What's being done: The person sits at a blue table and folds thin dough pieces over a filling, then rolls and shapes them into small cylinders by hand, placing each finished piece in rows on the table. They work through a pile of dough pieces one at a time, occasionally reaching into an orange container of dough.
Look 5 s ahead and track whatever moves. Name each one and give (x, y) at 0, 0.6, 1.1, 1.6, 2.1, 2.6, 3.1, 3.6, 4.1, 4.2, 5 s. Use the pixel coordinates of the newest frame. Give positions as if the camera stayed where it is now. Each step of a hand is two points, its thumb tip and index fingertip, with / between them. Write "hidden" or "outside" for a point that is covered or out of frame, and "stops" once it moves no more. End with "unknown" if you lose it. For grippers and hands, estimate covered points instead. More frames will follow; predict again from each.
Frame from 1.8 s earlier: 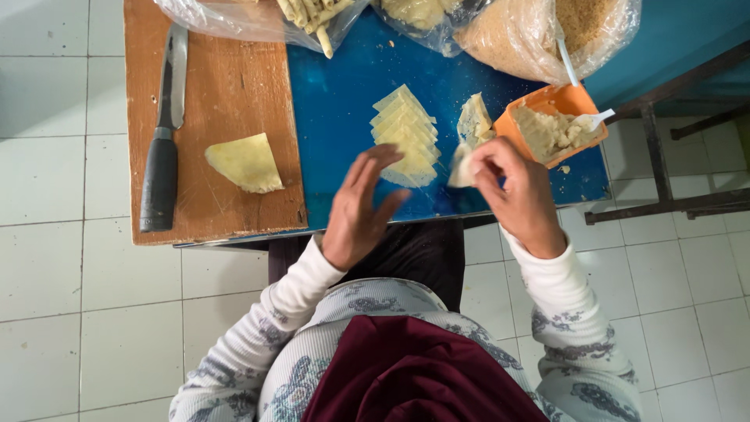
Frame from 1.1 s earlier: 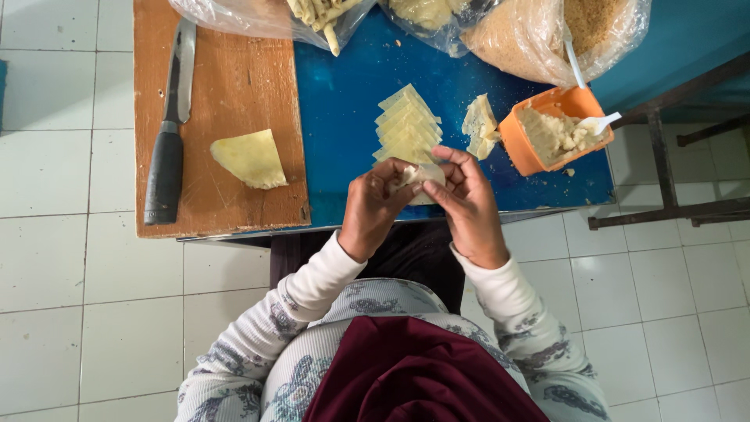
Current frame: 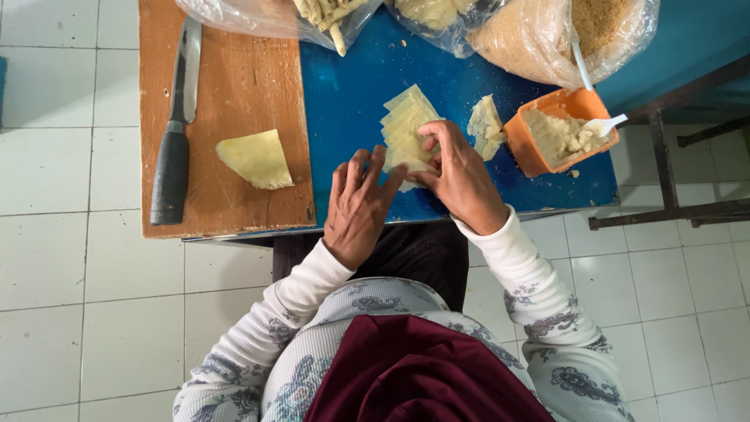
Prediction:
white plastic filling spoon: (580, 63) (580, 68) (585, 77) (595, 70) (440, 174) (428, 178) (560, 119) (586, 71) stops
left hand: (381, 193)/(403, 163) (396, 189)/(398, 178) (395, 176)/(391, 155) (390, 176)/(377, 168) (390, 171)/(384, 173) (393, 173)/(389, 163) (397, 176)/(395, 161) (403, 179)/(402, 163) (406, 188)/(405, 161) (407, 188)/(406, 161) (410, 199)/(409, 166)
right hand: (409, 174)/(423, 132) (602, 74)/(610, 74) (609, 93)/(607, 88) (632, 96)/(624, 90) (473, 185)/(467, 177) (468, 197)/(461, 184) (592, 159)/(585, 147) (470, 172)/(466, 159) (447, 184)/(448, 170) (446, 181)/(450, 172) (428, 189)/(424, 174)

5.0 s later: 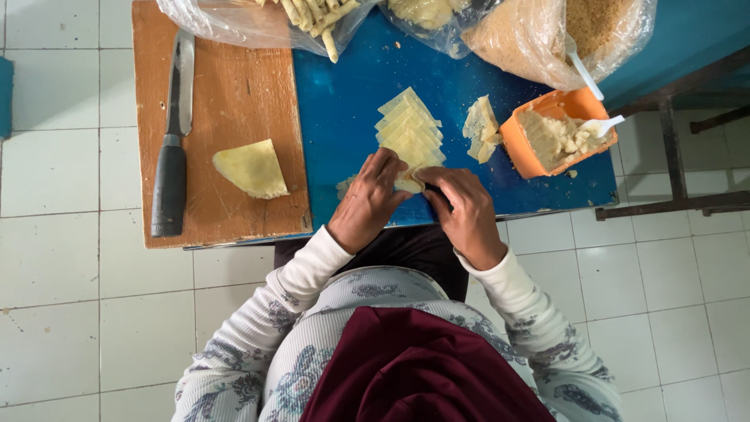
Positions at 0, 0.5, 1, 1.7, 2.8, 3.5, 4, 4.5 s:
white plastic filling spoon: (582, 70) (582, 70) (582, 70) (582, 70) (582, 70) (574, 65) (571, 72) (571, 59)
thin dough wrapper: (409, 182) (410, 168) (405, 172) (408, 166) (429, 105) hidden hidden hidden
left hand: (407, 199)/(406, 166) (399, 165)/(399, 163) (404, 177)/(403, 167) (403, 160)/(399, 155) (418, 200)/(420, 162) (416, 198)/(418, 165) (413, 199)/(416, 166) (409, 197)/(415, 165)
right hand: (426, 189)/(420, 174) (420, 161)/(422, 156) (413, 175)/(418, 166) (415, 168)/(416, 158) (421, 95)/(420, 56) (588, 77)/(598, 58) (591, 81)/(586, 72) (592, 76)/(591, 60)

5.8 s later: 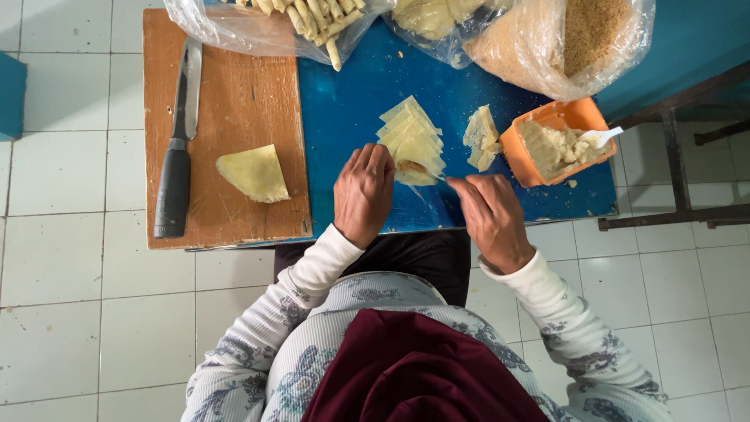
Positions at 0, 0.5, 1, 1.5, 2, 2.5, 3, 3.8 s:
white plastic filling spoon: (424, 172) (582, 77) (580, 70) stops
left hand: (390, 164)/(384, 168) (399, 168)/(397, 154) (408, 184)/(405, 158) (418, 188)/(425, 148) (421, 188)/(424, 149) (416, 190)/(410, 156) (403, 152)/(405, 153) (409, 156)/(404, 153)
right hand: (465, 191)/(453, 179) (606, 120)/(599, 109) (451, 172)/(452, 159) (437, 171)/(441, 158) (442, 174)/(440, 149) (430, 175)/(428, 165) (428, 160)/(424, 152) (417, 155)/(421, 148)

